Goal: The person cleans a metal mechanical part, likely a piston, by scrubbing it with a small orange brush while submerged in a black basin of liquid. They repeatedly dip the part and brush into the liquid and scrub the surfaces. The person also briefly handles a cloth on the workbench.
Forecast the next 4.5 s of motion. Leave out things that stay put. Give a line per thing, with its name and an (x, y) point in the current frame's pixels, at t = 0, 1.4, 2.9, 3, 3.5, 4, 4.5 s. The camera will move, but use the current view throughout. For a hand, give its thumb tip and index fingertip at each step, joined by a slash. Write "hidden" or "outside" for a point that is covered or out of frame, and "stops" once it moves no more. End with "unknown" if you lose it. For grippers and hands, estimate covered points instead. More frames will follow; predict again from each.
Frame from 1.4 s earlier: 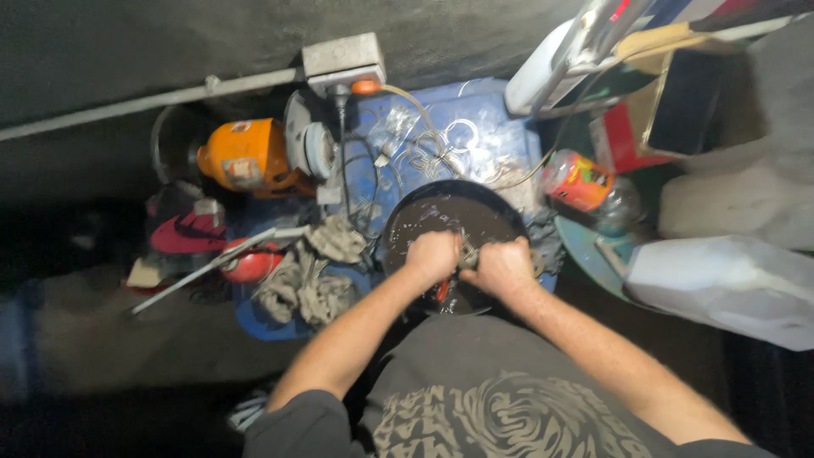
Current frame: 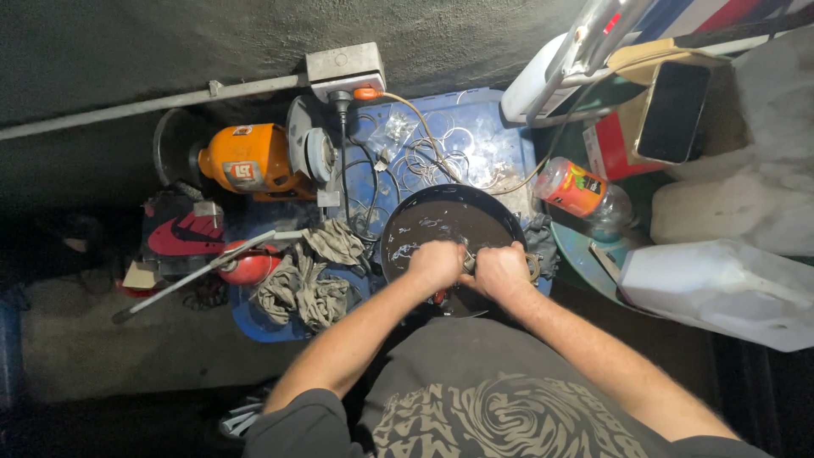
left hand: (462, 245)/(451, 260) (454, 241)/(447, 257) (435, 249)/(429, 252) (439, 252)/(431, 251) (463, 263)/(450, 258) (459, 260)/(448, 255) (460, 255)/(447, 249)
right hand: (458, 280)/(489, 267) (460, 279)/(489, 267) (460, 283)/(488, 265) (461, 284)/(488, 264) (467, 277)/(488, 264) (478, 265)/(486, 265) (480, 265)/(485, 265)

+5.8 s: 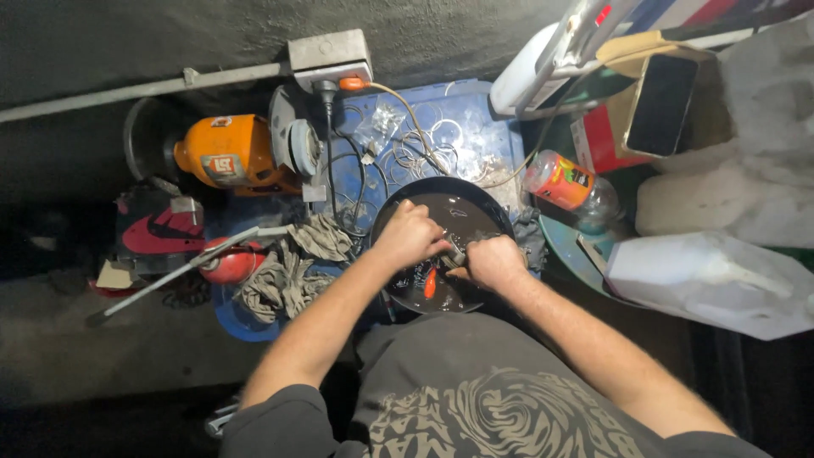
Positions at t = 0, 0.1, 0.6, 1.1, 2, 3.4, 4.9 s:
metal piston with connecting rod: (454, 257) (457, 254) (453, 254) (453, 249) (461, 253) (467, 251) (469, 248)
left hand: (446, 248)/(434, 243) (451, 252)/(440, 246) (447, 246)/(434, 239) (436, 227)/(425, 227) (437, 244)/(426, 238) (454, 241)/(457, 231) (461, 240)/(466, 229)
right hand: (468, 260)/(477, 257) (467, 260)/(477, 256) (460, 269)/(480, 256) (456, 271)/(481, 255) (467, 270)/(484, 263) (487, 267)/(487, 262) (482, 269)/(482, 266)

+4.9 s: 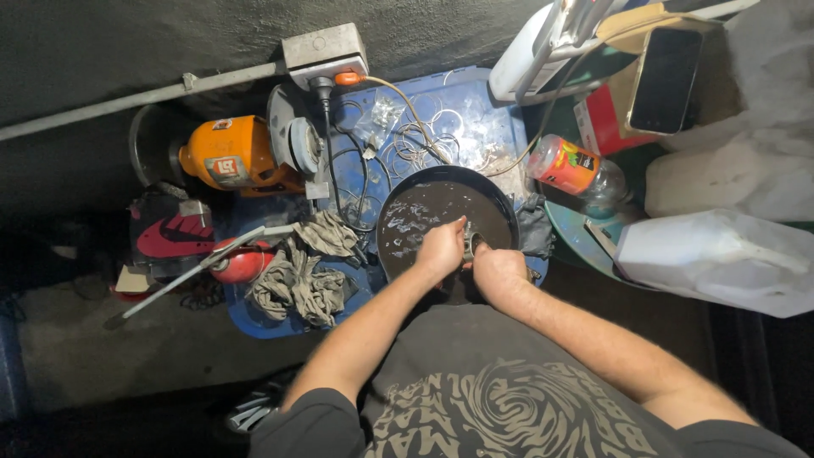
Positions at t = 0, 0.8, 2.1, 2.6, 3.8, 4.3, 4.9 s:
left hand: (462, 234)/(468, 222) (461, 238)/(466, 224) (460, 244)/(467, 230) (462, 235)/(466, 222) (459, 237)/(448, 244) (463, 236)/(462, 255) (471, 245)/(463, 266)

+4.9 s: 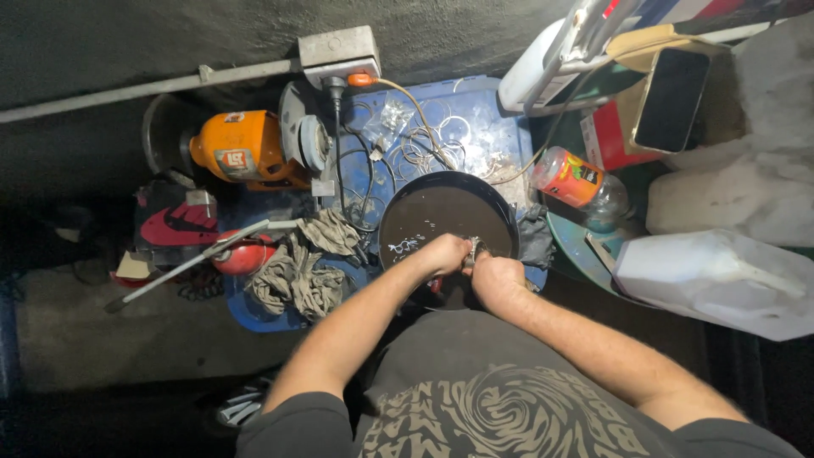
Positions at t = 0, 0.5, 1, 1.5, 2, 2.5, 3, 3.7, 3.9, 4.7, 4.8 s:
left hand: (472, 248)/(463, 268) (469, 255)/(464, 258) (473, 257)/(468, 259) (468, 260)/(459, 262) (468, 250)/(458, 264) (457, 234)/(457, 252) (453, 249)/(443, 241) (453, 242)/(451, 247) (449, 251)/(449, 248) stops

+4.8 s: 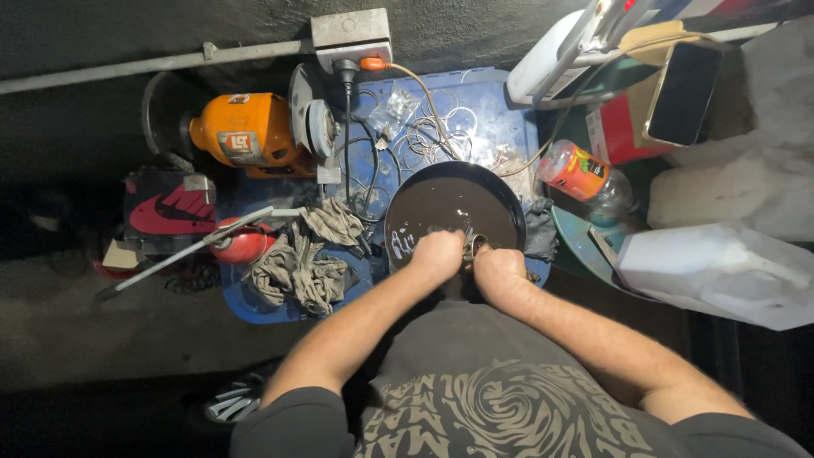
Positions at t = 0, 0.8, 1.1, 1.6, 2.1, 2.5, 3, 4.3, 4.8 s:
metal piston with connecting rod: (476, 247) (475, 245) (466, 225) (465, 222) (461, 203) stops
small dark scouring pad: (466, 235) (461, 222) (459, 216) (456, 211) hidden hidden hidden hidden hidden
left hand: (457, 241)/(454, 245) (464, 248)/(460, 240) (455, 222)/(452, 219) (452, 217)/(447, 221) (445, 197)/(440, 206) stops
right hand: (488, 263)/(489, 260) (491, 263)/(491, 261) (485, 239)/(485, 235) (479, 236)/(480, 234) (474, 214)/(476, 211) stops

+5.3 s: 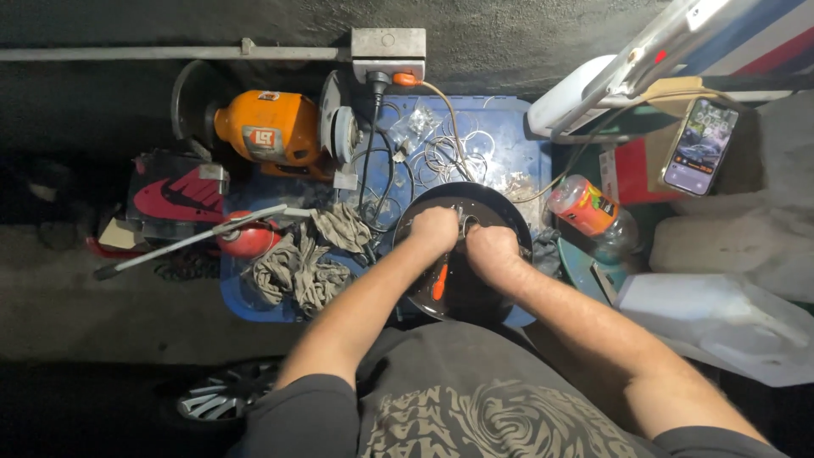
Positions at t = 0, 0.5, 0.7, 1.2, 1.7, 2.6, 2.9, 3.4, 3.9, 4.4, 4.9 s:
left hand: (450, 224)/(446, 231) (450, 226)/(448, 232) (451, 227)/(447, 228) (455, 226)/(449, 234) (455, 229)/(450, 237) (434, 239)/(427, 236) (452, 231)/(446, 234) (460, 243)/(450, 237) (448, 237)/(446, 240) (445, 232)/(443, 235) (446, 231)/(443, 231)

